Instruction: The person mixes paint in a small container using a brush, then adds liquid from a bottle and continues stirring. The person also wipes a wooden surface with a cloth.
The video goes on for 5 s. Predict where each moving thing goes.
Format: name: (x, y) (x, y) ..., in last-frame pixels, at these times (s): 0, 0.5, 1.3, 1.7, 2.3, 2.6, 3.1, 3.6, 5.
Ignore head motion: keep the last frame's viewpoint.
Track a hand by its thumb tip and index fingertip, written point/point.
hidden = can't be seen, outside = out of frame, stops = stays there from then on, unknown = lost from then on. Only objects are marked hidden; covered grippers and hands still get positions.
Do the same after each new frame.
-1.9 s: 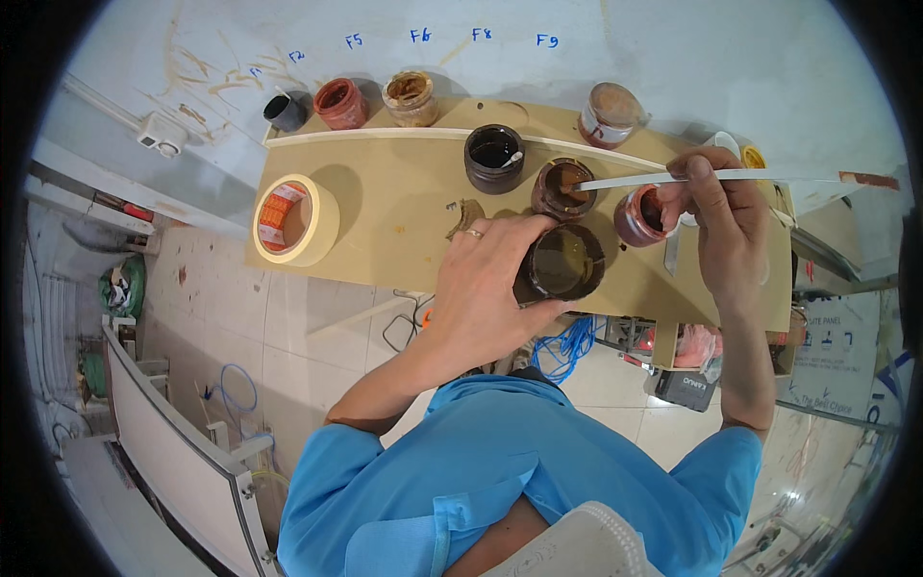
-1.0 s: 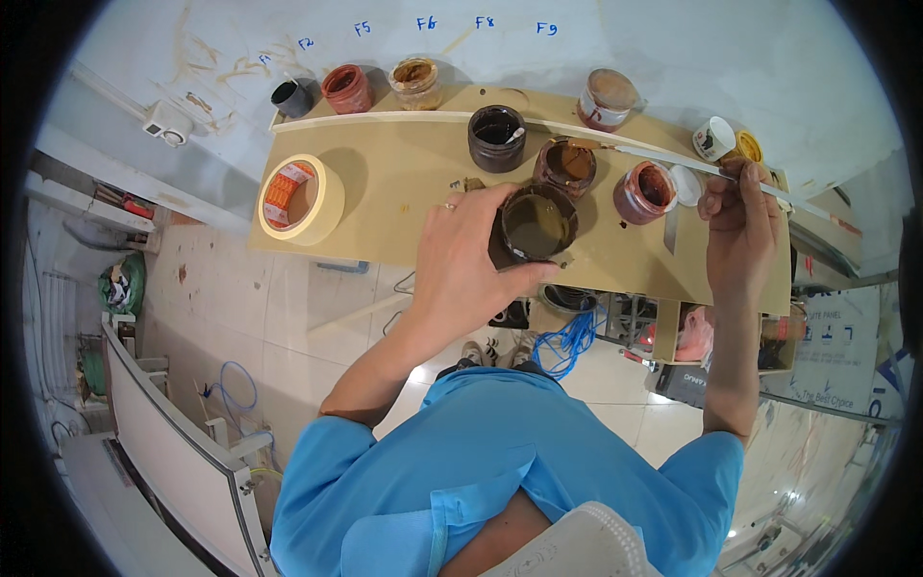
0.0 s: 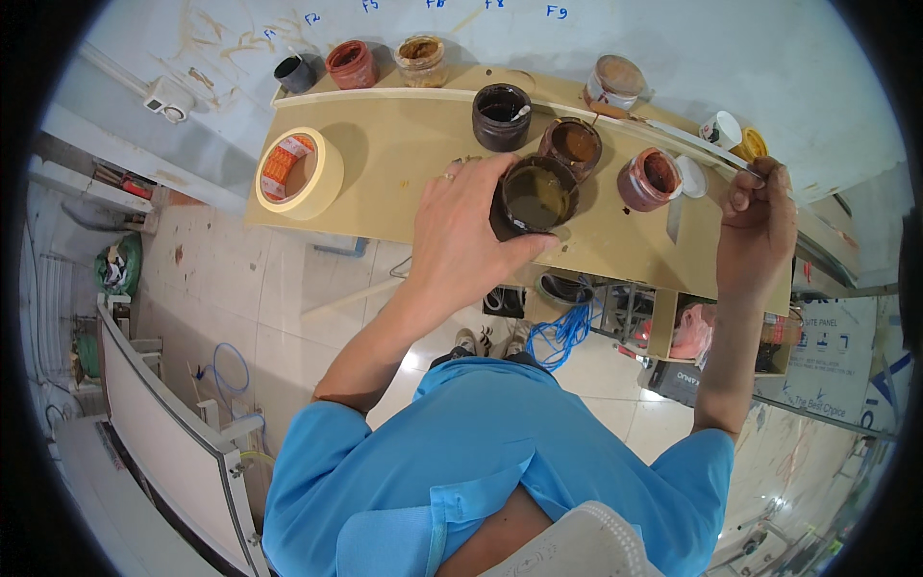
dark mixing jar of olive-brown paint: (535, 198) (539, 212) (577, 283) (600, 314) (624, 328) (631, 325) (625, 309) (586, 245) (584, 223)
long thin metal stirring strip: (736, 160) (715, 252) (708, 434) (717, 455) (725, 452) (726, 460) (730, 453) (753, 367) (772, 250)
left hand: (544, 243)/(516, 159) (537, 247)/(525, 169) (569, 301)/(582, 231) (585, 327)/(609, 265) (605, 342)/(632, 286) (609, 337)/(637, 282) (605, 321)/(627, 260) (582, 266)/(576, 190) (524, 149)/(580, 86)
right hand: (784, 177)/(754, 162) (683, 239)/(662, 232) (671, 404)/(667, 387) (685, 409)/(685, 401) (688, 404)/(690, 395) (685, 417)/(687, 411) (698, 418)/(699, 410) (701, 337)/(690, 324) (732, 229)/(704, 222)

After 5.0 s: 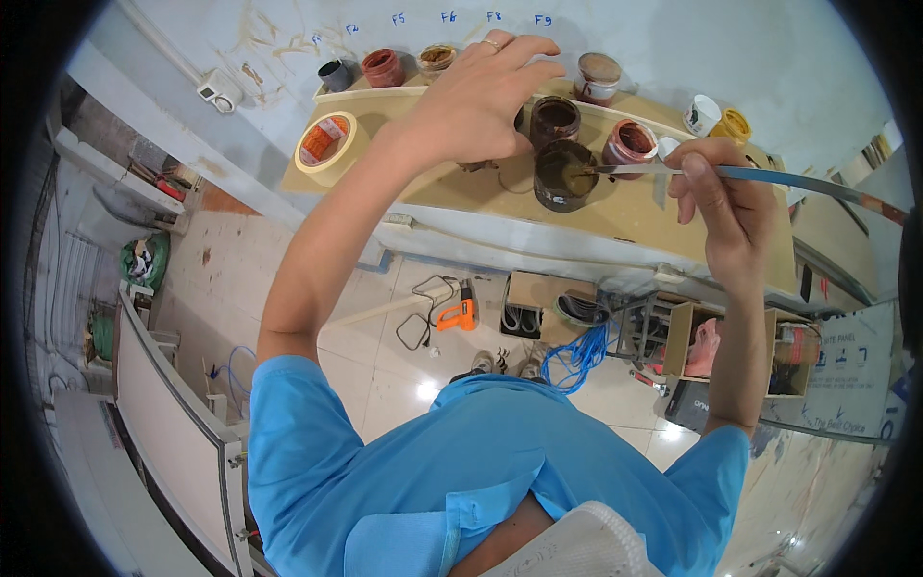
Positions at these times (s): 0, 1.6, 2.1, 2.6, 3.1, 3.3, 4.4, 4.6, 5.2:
long thin metal stirring strip: (738, 173) (742, 200) (758, 188) (744, 148) (724, 154) (727, 159) (736, 164) (727, 144) (725, 144)
glass jar of brown paint: (555, 121) (557, 99) (557, 102) (565, 106) (564, 93) (565, 95) (564, 81) (563, 86) (556, 110)
left hand: (522, 131)/(563, 74) (539, 124)/(563, 69) (543, 127)/(563, 73) (548, 128)/(572, 78) (556, 121)/(565, 61) (557, 123)/(566, 63) (556, 108)/(564, 54) (556, 108)/(564, 60) (529, 110)/(548, 41)
right hand: (693, 156)/(671, 161) (779, 205)/(751, 193) (790, 198)/(757, 180) (722, 124)/(690, 123) (750, 155)/(717, 142) (754, 160)/(722, 147) (680, 153)/(657, 157) (653, 140)/(640, 155) (654, 136)/(647, 151)

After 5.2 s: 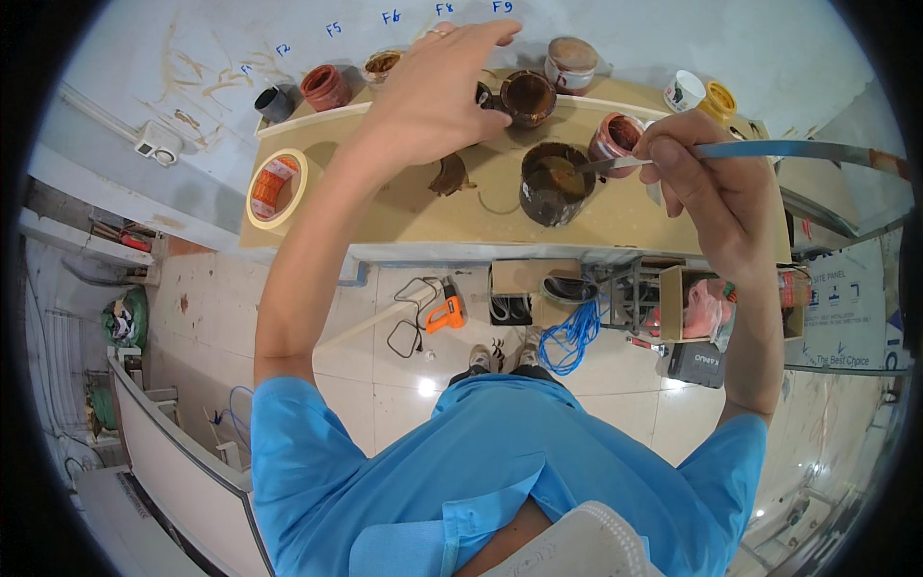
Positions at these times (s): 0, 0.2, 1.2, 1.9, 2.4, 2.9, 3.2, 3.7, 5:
dark mixing jar of olive-brown paint: (555, 183) (555, 183) (555, 183) (572, 240) (598, 275) (605, 277) (603, 270) (609, 268) (609, 261)
long thin metal stirring strip: (736, 149) (733, 143) (740, 157) (745, 270) (741, 364) (737, 383) (739, 394) (718, 388) (744, 382)
left hand: (497, 113)/(510, 31) (490, 136)/(488, 48) (533, 214)/(497, 139) (569, 271)/(560, 200) (590, 303)/(594, 239) (598, 302)/(603, 241) (594, 296)/(600, 237) (599, 290)/(609, 232) (599, 283)/(606, 222)
right hand: (658, 145)/(647, 157) (659, 139)/(642, 154) (665, 154)/(650, 166) (706, 247)/(682, 246) (711, 335)/(700, 323) (689, 365)/(696, 350) (682, 371)/(687, 353) (679, 360)/(687, 346) (691, 346)/(697, 334)

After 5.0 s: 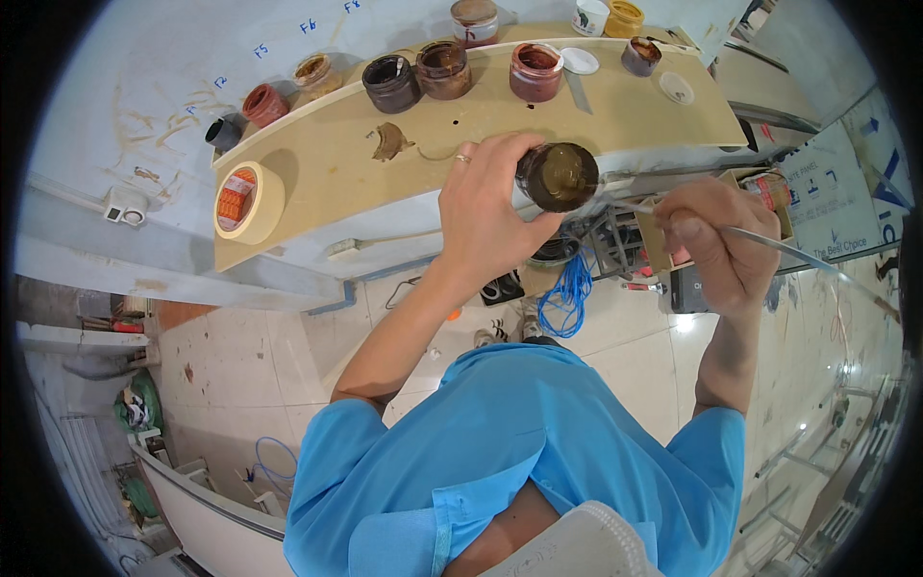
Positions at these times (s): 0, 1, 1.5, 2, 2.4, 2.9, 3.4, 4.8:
dark mixing jar of olive-brown paint: (558, 176) (536, 166) (531, 161) (540, 163) (524, 157) (500, 153) (498, 151) (470, 126)
long thin metal stirring strip: (728, 231) (719, 223) (720, 212) (717, 183) (711, 182) (697, 179) (693, 158) (650, 76)
left hand: (559, 204)/(543, 140) (541, 199)/(523, 135) (531, 193)/(513, 130) (542, 199)/(525, 133) (526, 191)/(505, 125) (510, 188)/(483, 119) (509, 186)/(479, 118) (499, 162)/(442, 109)
right hand: (659, 213)/(659, 199) (650, 207)/(647, 193) (658, 197)/(653, 189) (665, 170)/(650, 167) (662, 168)/(644, 162) (620, 167)/(612, 155) (628, 148)/(614, 143) (637, 65)/(611, 62)

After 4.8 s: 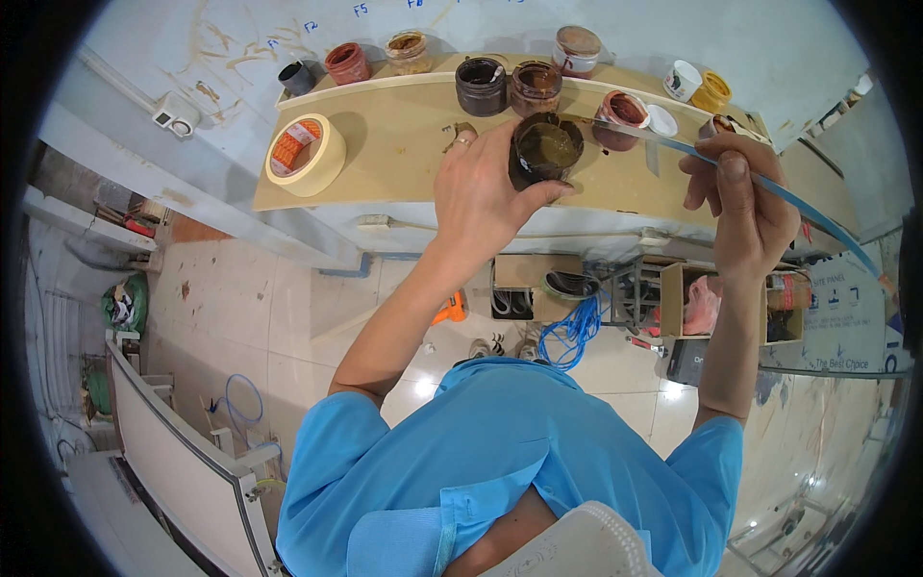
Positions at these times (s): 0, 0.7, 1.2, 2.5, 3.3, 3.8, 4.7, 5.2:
long thin metal stirring strip: (728, 166) (720, 142) (720, 155) (733, 95) (724, 111) (727, 136) (730, 113) (726, 111)
glass jar of brown paint: (535, 88) (535, 88) (534, 84) (542, 74) (517, 65) (533, 45) (541, 84) (540, 87)
left hand: (560, 194)/(523, 126) (503, 79)/(490, 24) (512, 109)/(528, 65) (521, 100)/(539, 42) (508, 95)/(513, 34) (528, 71)/(511, 17) (523, 108)/(538, 62) (532, 167)/(497, 84)
right hand: (720, 152)/(697, 141) (747, 133)/(714, 128) (738, 144)/(711, 136) (704, 74)/(670, 74) (761, 116)/(726, 106) (688, 121)/(663, 117) (655, 110)/(636, 118) (659, 108)/(640, 115)

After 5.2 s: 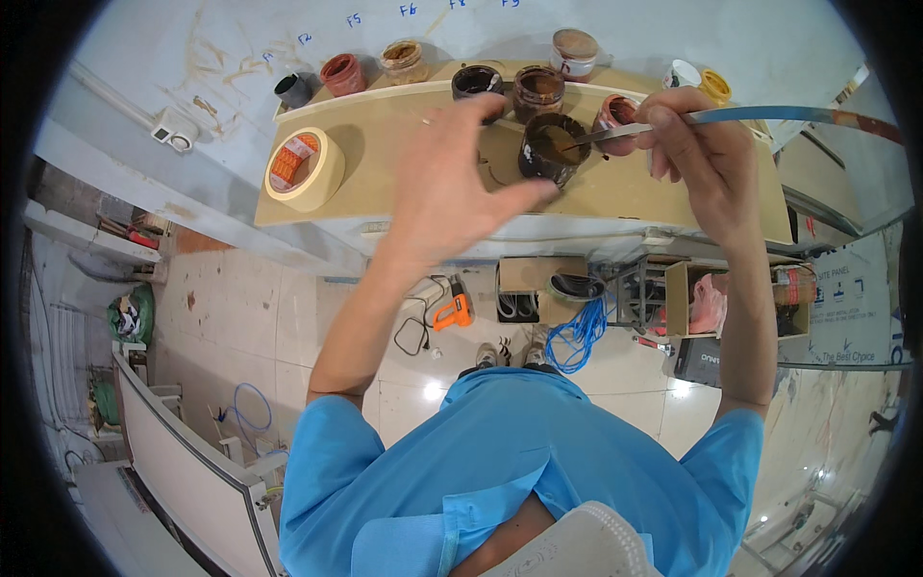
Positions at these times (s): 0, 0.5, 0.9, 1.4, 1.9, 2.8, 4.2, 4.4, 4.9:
dark mixing jar of olive-brown paint: (554, 150) (561, 172) (598, 198) (624, 229) (617, 235) (625, 259) (597, 263) (598, 265) (604, 269)
long thin metal stirring strip: (727, 114) (735, 172) (762, 241) (771, 319) (750, 331) (752, 352) (734, 338) (735, 336) (727, 355)
left hand: (533, 175)/(494, 93) (557, 207)/(544, 138) (587, 232)/(583, 165) (612, 254)/(617, 194) (608, 259)/(612, 202) (614, 283)/(616, 223) (587, 286)/(583, 230) (590, 289)/(584, 232) (593, 290)/(593, 234)
right hand: (660, 114)/(640, 121) (671, 159)/(654, 154) (721, 221)/(704, 215) (718, 286)/(716, 278) (700, 296)/(697, 285) (726, 324)/(712, 314) (709, 309)/(689, 301) (708, 309)/(691, 301) (698, 322)/(686, 310)

